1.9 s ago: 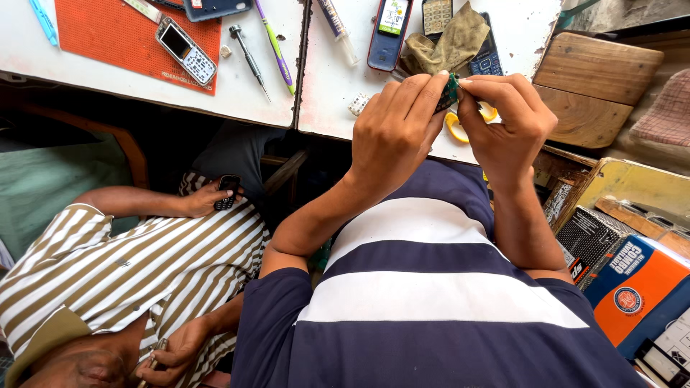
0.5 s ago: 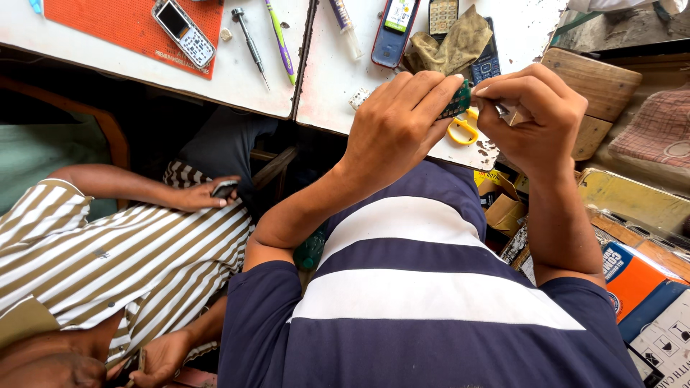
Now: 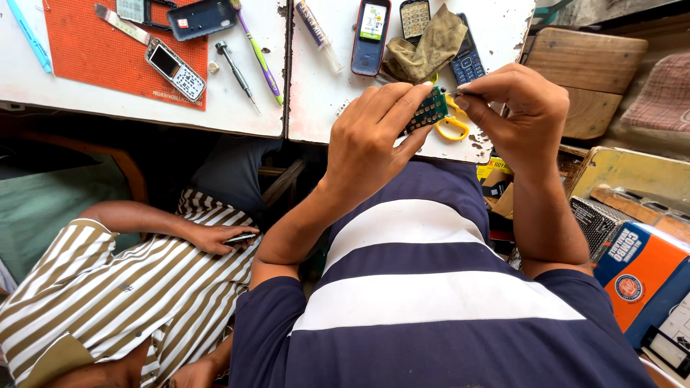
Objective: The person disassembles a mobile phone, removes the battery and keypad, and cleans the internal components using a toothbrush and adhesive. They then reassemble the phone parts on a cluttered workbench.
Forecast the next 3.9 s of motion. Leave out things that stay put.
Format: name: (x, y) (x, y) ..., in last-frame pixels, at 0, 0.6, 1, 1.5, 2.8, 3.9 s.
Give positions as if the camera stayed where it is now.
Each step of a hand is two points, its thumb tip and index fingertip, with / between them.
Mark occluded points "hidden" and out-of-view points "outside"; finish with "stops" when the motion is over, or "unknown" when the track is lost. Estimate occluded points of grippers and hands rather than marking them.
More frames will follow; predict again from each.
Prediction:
green phone circuit board with screen: (425, 112) (427, 114) (431, 110) (432, 111) (368, 116) (373, 111)
thin metal tweezers: (466, 93) (457, 89) (466, 91) (478, 84) (415, 124) (405, 132)
left hand: (429, 126)/(427, 86) (429, 128)/(432, 87) (427, 128)/(434, 88) (429, 128)/(435, 86) (386, 131)/(364, 74) (375, 134)/(347, 77)
right hand: (459, 97)/(469, 92) (452, 99)/(461, 93) (453, 100)/(459, 93) (468, 88)/(475, 73) (404, 126)/(404, 121) (400, 111)/(399, 87)

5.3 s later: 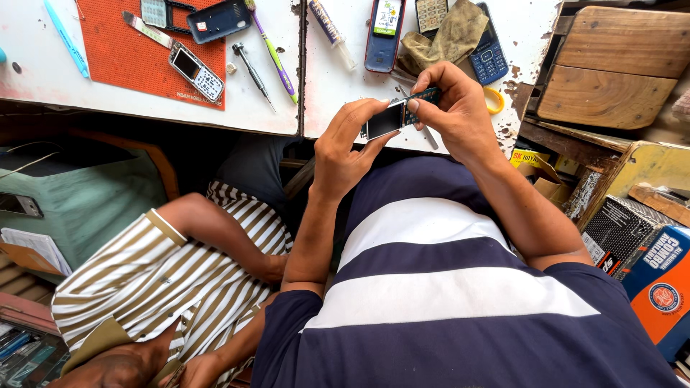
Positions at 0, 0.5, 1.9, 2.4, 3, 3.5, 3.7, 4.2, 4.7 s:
right hand: (411, 106)/(418, 89) (411, 109)/(421, 90) (413, 107)/(422, 91) (414, 105)/(422, 91) (412, 126)/(423, 93) (429, 124)/(413, 92) (434, 119)/(414, 92) (430, 104)/(413, 93) (430, 109)/(418, 96)

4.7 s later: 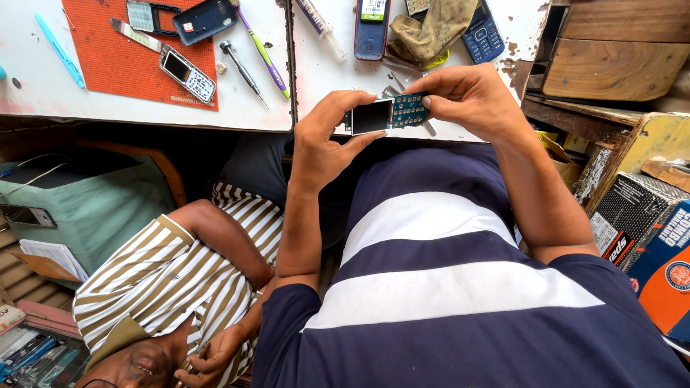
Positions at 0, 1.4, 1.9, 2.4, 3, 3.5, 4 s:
green phone circuit board with screen: (388, 113) (392, 115) (383, 108) (375, 108) (390, 130) (391, 146) (416, 143)
left hand: (381, 132)/(369, 97) (383, 133)/(378, 97) (377, 126)/(364, 89) (373, 128)/(358, 87) (389, 159)/(357, 91) (400, 175)/(374, 96) (408, 166)/(401, 90)
right hand: (424, 102)/(410, 89) (406, 98)/(409, 100) (407, 120)/(401, 91) (404, 128)/(412, 71) (406, 145)/(410, 103) (409, 193)/(428, 116) (403, 144)/(407, 51)

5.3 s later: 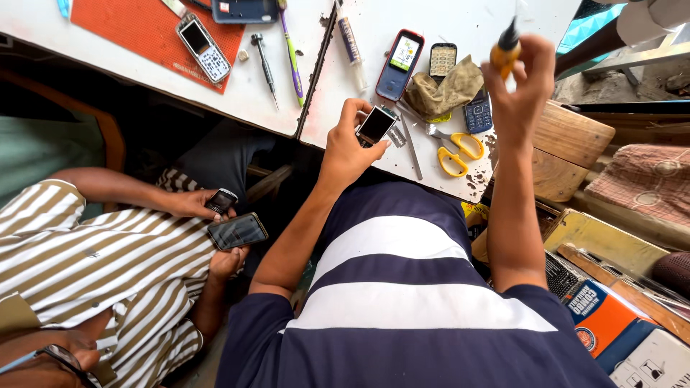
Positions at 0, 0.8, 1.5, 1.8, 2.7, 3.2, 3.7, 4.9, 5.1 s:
green phone circuit board with screen: (374, 127) (382, 128) (383, 130) (382, 130) (365, 130) (328, 129) (299, 147) (333, 141) (335, 141)
orange bottle with black nozzle: (505, 54) (446, 148) (445, 148) (446, 151) (509, 56) (490, 62) stops
green and purple toothbrush: (291, 52) (291, 52) (291, 52) (291, 52) (291, 52) (291, 52) (291, 52) (375, 141) (380, 144)
left hand: (387, 143)/(368, 113) (387, 139)/(375, 116) (388, 141)/(376, 118) (387, 140)/(374, 116) (372, 140)/(357, 116) (339, 136)/(319, 118) (310, 151)/(288, 136) (341, 148)/(324, 129) (340, 149)/(325, 128)
right hand: (485, 64)/(513, 44) (429, 153)/(453, 137) (428, 152)/(452, 138) (429, 155)/(452, 140) (498, 63)/(528, 44) (510, 87)/(542, 73) (314, 99)/(303, 88) (387, 157)/(379, 142) (388, 157)/(381, 140)

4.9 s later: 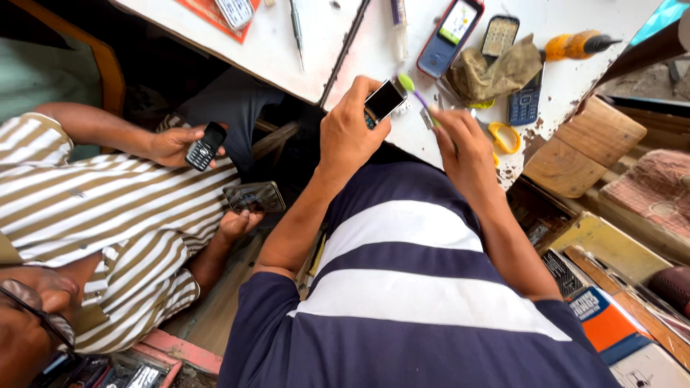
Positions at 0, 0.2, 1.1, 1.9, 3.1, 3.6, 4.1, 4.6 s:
green phone circuit board with screen: (382, 105) (383, 105) (385, 104) (392, 105) (406, 105) (414, 112) (406, 110) (394, 104)
green and purple toothbrush: (429, 112) (435, 116) (441, 118) (441, 117) (469, 132) (470, 112) (459, 100) (462, 119)
left hand: (388, 114)/(375, 89) (387, 115)/(376, 88) (388, 114)/(379, 88) (396, 115)/(386, 89) (405, 115)/(397, 89) (413, 121)/(406, 96) (409, 120)/(400, 94) (400, 116)/(387, 88)
right hand: (437, 131)/(434, 113) (439, 132)/(436, 112) (443, 133)/(444, 115) (443, 133)/(442, 113) (463, 144)/(466, 127) (459, 131)/(462, 112) (450, 118)/(448, 94) (483, 94)/(511, 60)

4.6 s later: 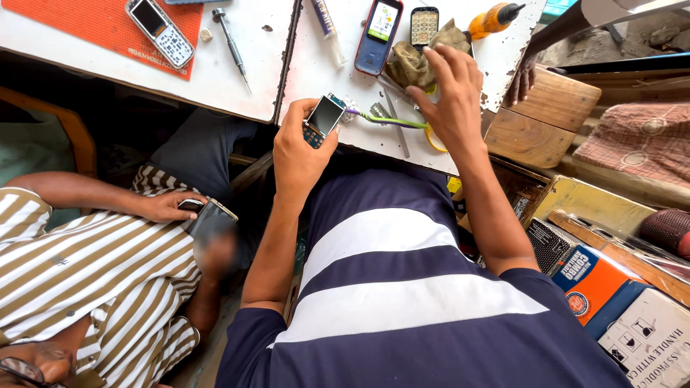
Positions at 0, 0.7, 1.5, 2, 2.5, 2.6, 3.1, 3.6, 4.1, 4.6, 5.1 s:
green phone circuit board with screen: (322, 120) (309, 119) (334, 84) (306, 63) (309, 68) stops
olive-brown rag: (420, 60) (382, 73) (301, 27) stops
blue keypad phone with yellow-green inner body: (450, 79) (450, 79) (450, 79) (468, 78) (417, 88) (400, 99) (380, 93) (370, 126) (364, 136) (361, 126) (363, 116)
dark blue phone back cover: hidden hidden hidden (469, 78) (420, 88) (404, 99) (383, 92) (373, 125) (385, 116) (462, 94) (459, 67)
left hand: (335, 129)/(316, 105) (322, 126)/(302, 104) (341, 98)/(323, 65) (321, 76)/(292, 48) (381, 103)/(355, 49) (395, 111)/(383, 47) (372, 88)/(365, 52) (373, 132)/(353, 95) (369, 146)/(347, 94) (351, 120)/(356, 82) (382, 120)/(360, 76)
right hand: (415, 92)/(430, 57) (407, 67)/(402, 49) (445, 95)/(476, 68) (479, 96)/(474, 67) (437, 103)/(428, 76) (424, 106)/(410, 85) (405, 132)/(401, 112) (397, 165)/(383, 136) (416, 147)/(416, 131) (475, 123)/(482, 112) (392, 157)/(394, 134)

